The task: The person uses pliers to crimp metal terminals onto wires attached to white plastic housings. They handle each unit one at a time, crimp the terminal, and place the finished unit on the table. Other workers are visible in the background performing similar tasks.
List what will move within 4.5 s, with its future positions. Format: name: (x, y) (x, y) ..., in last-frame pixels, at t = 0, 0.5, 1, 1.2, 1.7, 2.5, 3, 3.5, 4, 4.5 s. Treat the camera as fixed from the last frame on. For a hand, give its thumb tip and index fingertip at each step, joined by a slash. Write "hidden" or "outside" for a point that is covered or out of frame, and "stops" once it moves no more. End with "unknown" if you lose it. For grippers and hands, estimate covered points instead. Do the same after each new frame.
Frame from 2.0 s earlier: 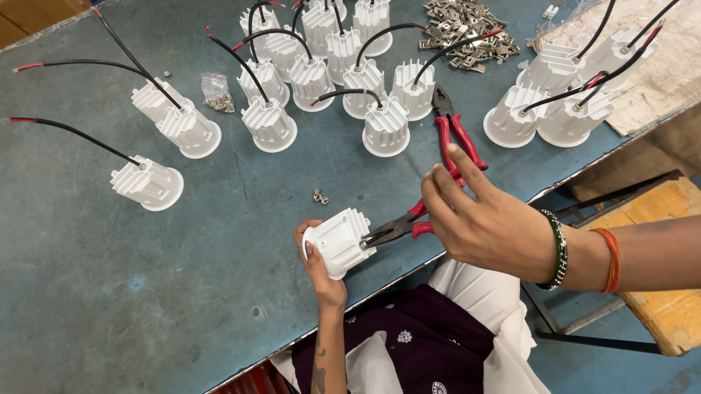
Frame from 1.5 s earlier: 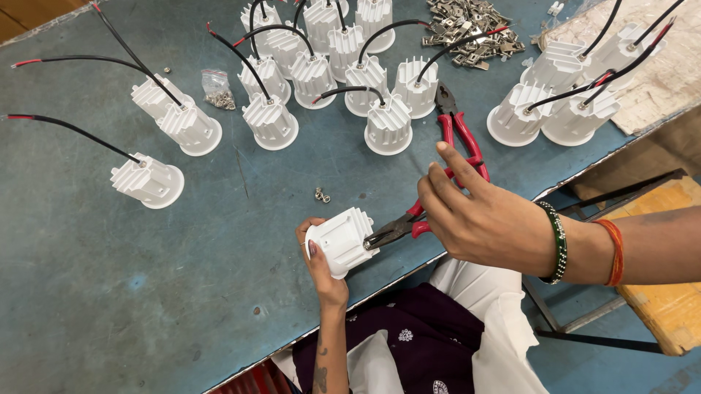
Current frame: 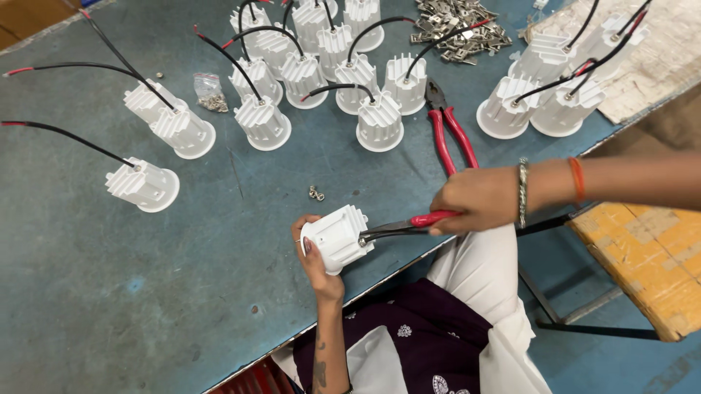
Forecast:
white plastic housing with black cable: (336, 239) (336, 223) (325, 221) (323, 220) (323, 220) (333, 230) (332, 229) (326, 226) (319, 225) (319, 228)
red-handled needle-nose pliers: (418, 223) (416, 193) (394, 189) (387, 188) (383, 188) (410, 214) (420, 193) (400, 193) (386, 191) (385, 194)
left hand: (308, 240)/(318, 218) (304, 227)/(313, 206) (296, 225)/(305, 205) (295, 224)/(302, 204) (294, 224)/(302, 204) (309, 231)/(312, 209) (302, 231)/(310, 209) (296, 230)/(305, 209) (290, 228)/(299, 207) (290, 231)/(299, 210)
right hand: (438, 229)/(456, 221) (453, 189)/(437, 162) (436, 186)/(422, 155) (431, 183)/(415, 156) (419, 181)/(403, 158) (417, 223)/(447, 207) (453, 196)/(436, 162) (435, 188)/(413, 156) (416, 185)/(399, 157) (420, 183)/(400, 160)

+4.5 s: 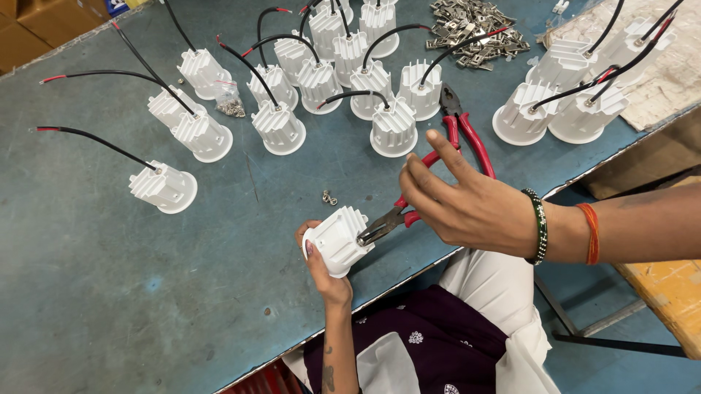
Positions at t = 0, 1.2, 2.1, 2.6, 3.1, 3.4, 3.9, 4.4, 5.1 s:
right hand: (439, 202)/(420, 179) (440, 210)/(425, 188) (443, 207)/(431, 186) (442, 206)/(427, 185) (426, 214)/(416, 190) (426, 207)/(414, 182) (433, 200)/(419, 179) (434, 203)/(428, 184) (422, 205)/(426, 171)

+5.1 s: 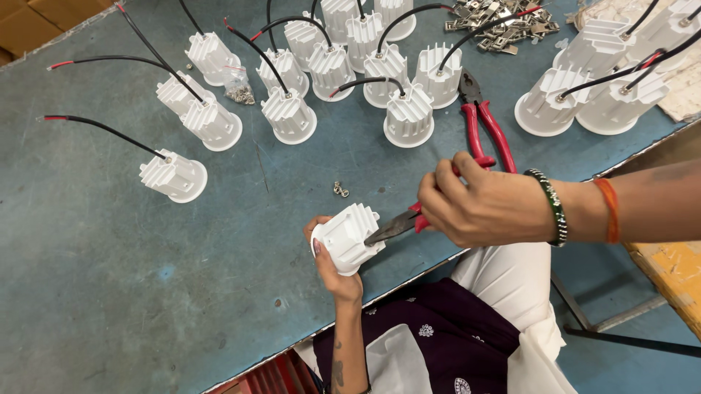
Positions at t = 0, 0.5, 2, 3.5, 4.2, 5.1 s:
white plastic housing with black cable: (347, 239) (351, 230) (356, 241) (402, 275) (372, 236) (363, 237)
red-handled needle-nose pliers: (418, 217) (425, 198) (436, 214) (508, 284) (485, 195) (451, 212)
left hand: (318, 243)/(327, 219) (322, 235)/(329, 213) (333, 248)/(331, 224) (383, 285)/(373, 248) (341, 242)/(348, 215) (336, 243)/(341, 217)
right hand: (437, 214)/(443, 177) (469, 198)/(451, 173) (468, 214)/(460, 190) (509, 288)/(570, 292) (531, 202)/(509, 156) (494, 219)/(476, 179)

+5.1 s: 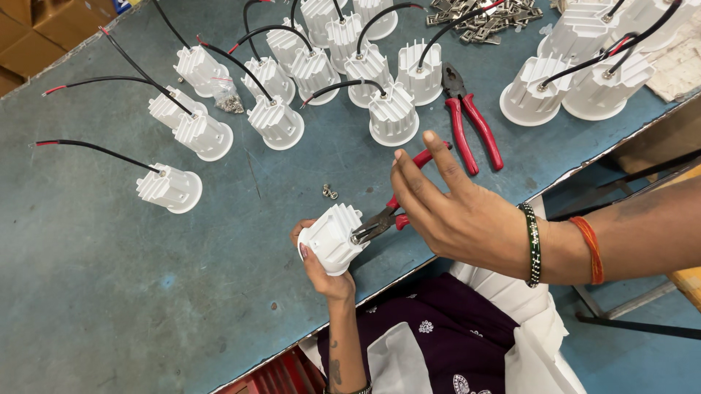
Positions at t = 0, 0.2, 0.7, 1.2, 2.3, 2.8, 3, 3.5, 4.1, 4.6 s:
red-handled needle-nose pliers: (398, 212) (395, 214) (387, 214) (394, 216) (409, 222) (402, 220) (402, 199) (401, 214) (400, 220) (404, 221)
left hand: (305, 247)/(311, 222) (304, 248)/(311, 223) (300, 249)/(308, 224) (302, 251)/(310, 225) (311, 249)/(321, 226) (305, 250)/(310, 224) (299, 245)/(301, 220) (310, 254)/(303, 227) (310, 259)/(303, 231) (311, 262)/(304, 234)
right hand: (437, 216)/(418, 181) (435, 217)/(414, 184) (419, 205)/(399, 180) (408, 223)/(412, 181) (419, 239)/(442, 202) (423, 230)/(432, 209) (438, 202)/(433, 187) (440, 209)/(416, 176) (441, 212)/(414, 185) (440, 217)/(424, 189)

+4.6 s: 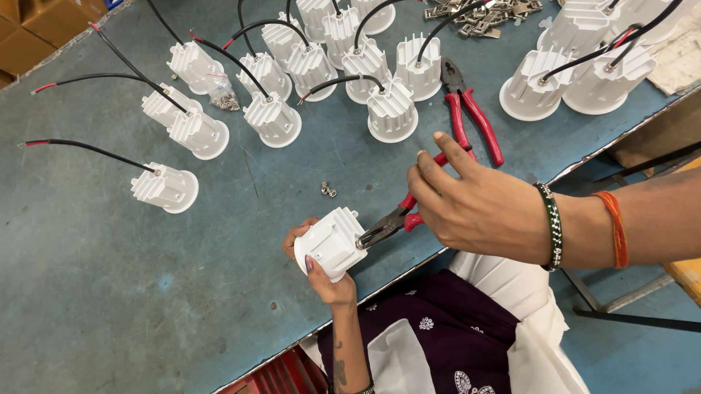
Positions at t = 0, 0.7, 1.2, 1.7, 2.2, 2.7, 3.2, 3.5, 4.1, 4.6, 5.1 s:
white plastic housing with black cable: (331, 244) (324, 241) (320, 250) (325, 250) (327, 252) (320, 247) (318, 245) (311, 237) (307, 243) (321, 236) (399, 148)
red-handled needle-nose pliers: (409, 213) (402, 208) (404, 213) (409, 213) (408, 216) (401, 212) (399, 212) (390, 210) (397, 215) (426, 167) (486, 82)
left hand: (313, 257)/(305, 228) (305, 255)/(299, 227) (302, 270)/(291, 241) (308, 270)/(296, 241) (309, 269)/(297, 241) (301, 263)/(293, 237) (296, 258)/(294, 230) (290, 250)/(286, 223) (288, 258)/(276, 231) (304, 246)/(292, 225) (402, 152)/(364, 135)
right hand: (445, 209)/(429, 181) (437, 204)/(421, 180) (437, 208)/(422, 180) (443, 204)/(428, 181) (439, 209)/(428, 190) (428, 211)/(421, 186) (414, 218)/(428, 184) (401, 222)/(422, 193) (417, 229)/(424, 204) (431, 176)/(420, 183) (482, 91)/(466, 101)

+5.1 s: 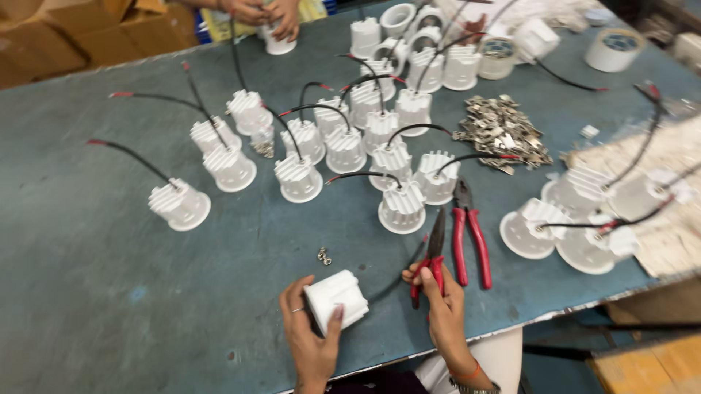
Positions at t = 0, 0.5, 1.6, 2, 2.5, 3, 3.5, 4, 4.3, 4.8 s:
white plastic housing with black cable: (335, 302) (401, 294) (331, 306) (271, 370) outside outside outside outside outside outside
red-handled needle-nose pliers: (433, 263) (471, 233) (451, 285) (367, 354) outside outside outside outside outside outside
left hand: (337, 306)/(308, 279) (404, 322)/(389, 271) (295, 311)/(332, 285) (230, 365)/(280, 342) outside outside outside outside outside outside
right hand: (426, 271)/(414, 270) (466, 239)/(452, 240) (437, 292)/(432, 280) (375, 371)/(371, 349) outside outside outside outside outside outside

